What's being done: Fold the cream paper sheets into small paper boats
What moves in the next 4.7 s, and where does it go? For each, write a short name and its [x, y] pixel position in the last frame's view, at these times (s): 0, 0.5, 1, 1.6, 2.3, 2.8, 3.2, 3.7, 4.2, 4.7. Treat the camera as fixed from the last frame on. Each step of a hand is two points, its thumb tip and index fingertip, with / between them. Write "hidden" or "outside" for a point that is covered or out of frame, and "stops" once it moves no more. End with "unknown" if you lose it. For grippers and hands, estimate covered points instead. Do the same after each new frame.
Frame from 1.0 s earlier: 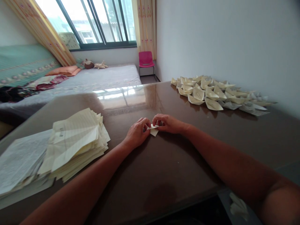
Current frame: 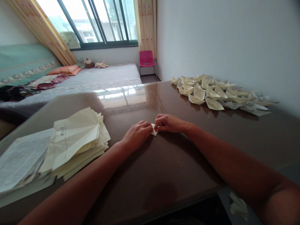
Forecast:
left hand: [153, 131]/[153, 134] [151, 134]/[153, 134] [150, 138]/[156, 133] [151, 137]/[155, 136] [153, 139]/[155, 137] [153, 138]/[154, 137] [153, 136]/[155, 133] [154, 133]/[153, 125] [150, 122]/[150, 121] [150, 123]/[150, 122]
right hand: [157, 131]/[156, 130] [155, 133]/[154, 129] [160, 129]/[151, 127] [162, 131]/[156, 131] [162, 131]/[156, 134] [158, 130]/[157, 133] [156, 128]/[156, 128] [157, 128]/[152, 123] [152, 122]/[151, 121] [154, 122]/[152, 123]

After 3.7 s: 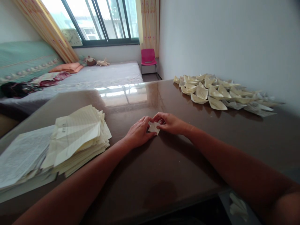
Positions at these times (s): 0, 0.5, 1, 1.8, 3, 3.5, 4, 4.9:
cream folded paper boat: [154, 128] [153, 125] [154, 126] [154, 126] [153, 127] [154, 127] [153, 125] [149, 113]
left hand: [155, 132]/[154, 124] [151, 120]/[151, 120] [151, 121]/[151, 121] [151, 122]/[152, 121] [152, 122]/[152, 121] [152, 121]/[152, 121] [151, 121]/[153, 120] [138, 111]/[136, 113]
right hand: [158, 127]/[153, 122] [154, 121]/[152, 119] [155, 121]/[153, 122] [155, 121]/[154, 122] [154, 122]/[154, 122] [155, 122]/[154, 122] [155, 120]/[154, 121] [161, 112]/[163, 113]

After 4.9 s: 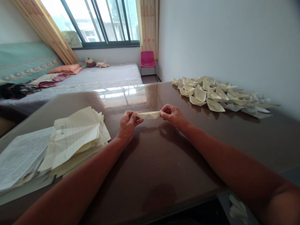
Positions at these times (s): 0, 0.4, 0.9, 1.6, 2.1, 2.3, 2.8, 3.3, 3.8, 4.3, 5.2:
cream folded paper boat: [149, 115] [151, 117] [150, 112] [154, 126] [153, 123] [152, 123] [150, 121] [151, 118] [151, 116] [151, 119] [152, 121]
left hand: [137, 112]/[136, 115] [140, 113]/[138, 116] [139, 113]/[138, 115] [148, 120]/[146, 123] [144, 119]/[143, 120] [144, 118]/[143, 119] [153, 122]/[150, 122] [148, 118]/[146, 120] [148, 120]/[143, 121] [152, 124]/[152, 122] [152, 124]/[151, 120]
right hand: [160, 114]/[162, 114] [155, 125]/[154, 109] [158, 114]/[161, 112] [159, 126]/[156, 125] [154, 129]/[152, 123] [154, 126]/[153, 122] [152, 125]/[154, 120] [158, 118]/[159, 117] [159, 118]/[157, 118] [156, 119]/[157, 121] [157, 121]/[158, 121]

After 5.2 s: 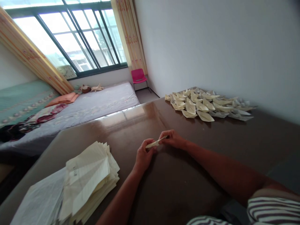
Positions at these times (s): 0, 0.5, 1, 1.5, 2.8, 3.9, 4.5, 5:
cream folded paper boat: [155, 143] [157, 141] [156, 143] [156, 144] [202, 88] hidden hidden hidden
cream lined paper sheet: [86, 173] [86, 173] [86, 173] [86, 173] [86, 173] [86, 173] [87, 168] [108, 147]
left hand: [156, 146]/[154, 142] [153, 148]/[151, 140] [153, 148]/[155, 148] [153, 149]/[158, 146] [152, 149]/[156, 146] [154, 154]/[157, 153] [103, 183]/[105, 166] unknown
right hand: [160, 143]/[160, 142] [164, 142]/[160, 135] [164, 140]/[160, 142] [158, 144]/[157, 146] [203, 90]/[203, 89] [158, 145]/[153, 140] stops

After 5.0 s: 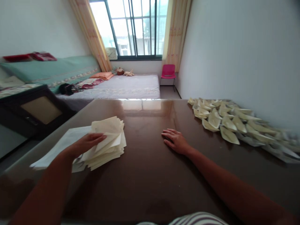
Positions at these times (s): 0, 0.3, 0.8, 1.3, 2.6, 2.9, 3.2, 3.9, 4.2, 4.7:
cream lined paper sheet: [123, 123] [133, 118] [155, 132] [158, 132] [159, 133] [159, 133] [156, 130] stops
right hand: [166, 142]/[162, 135] [166, 134]/[164, 121] [165, 140]/[159, 137] [168, 136]/[165, 137] [167, 131]/[164, 129] [167, 130]/[164, 129] [166, 129]/[164, 128] [163, 138]/[159, 133] [166, 137]/[164, 134] [168, 133]/[166, 133]

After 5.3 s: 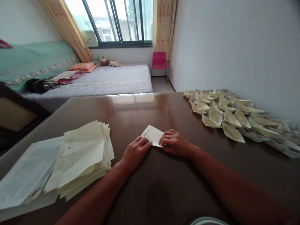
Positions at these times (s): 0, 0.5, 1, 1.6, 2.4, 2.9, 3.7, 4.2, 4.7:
left hand: [149, 147]/[152, 144] [149, 147]/[152, 147] [149, 144]/[149, 135] [149, 142]/[151, 141] [155, 150]/[156, 142] [154, 150]/[155, 143] [151, 147]/[149, 149] [145, 140]/[143, 143] [146, 140]/[149, 138]
right hand: [163, 147]/[161, 148] [166, 144]/[163, 144] [161, 133]/[163, 137] [160, 131]/[164, 134] [161, 132]/[159, 126] [155, 154]/[149, 140] [162, 140]/[157, 136] [154, 137]/[148, 132] [154, 135]/[150, 137]

